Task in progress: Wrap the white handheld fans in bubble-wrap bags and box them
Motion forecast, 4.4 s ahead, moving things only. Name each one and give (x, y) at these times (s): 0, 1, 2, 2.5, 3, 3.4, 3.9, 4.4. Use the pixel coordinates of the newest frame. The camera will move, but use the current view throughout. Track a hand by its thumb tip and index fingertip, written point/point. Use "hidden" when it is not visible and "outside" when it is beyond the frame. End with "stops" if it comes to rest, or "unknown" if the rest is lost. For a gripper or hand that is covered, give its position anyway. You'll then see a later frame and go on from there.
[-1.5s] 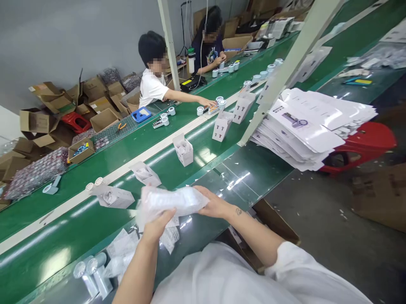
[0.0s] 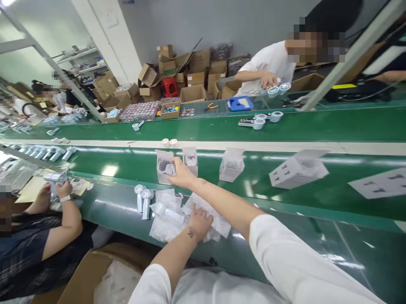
white handheld fan: (147, 203) (175, 200) (243, 245) (250, 261) (248, 263) (240, 262) (243, 230) (251, 217)
white handheld fan: (139, 197) (139, 197) (139, 197) (139, 197) (139, 197) (139, 197) (140, 195) (166, 193)
bubble-wrap bag: (208, 215) (208, 215) (216, 205) (225, 209) (219, 214) (237, 257) (243, 230) (251, 217)
left hand: (209, 224)/(212, 217) (173, 213)/(170, 224) (221, 221)/(224, 223) (217, 228)/(223, 233) (223, 248)/(232, 254) (222, 241)/(223, 245) (156, 202)/(156, 205) (175, 207)/(175, 214)
right hand: (170, 177)/(171, 163) (193, 202)/(187, 205) (248, 243)/(238, 231) (245, 249)/(237, 233) (243, 249)/(242, 246) (258, 269)/(275, 290) (239, 232)/(247, 223) (231, 215)/(232, 214)

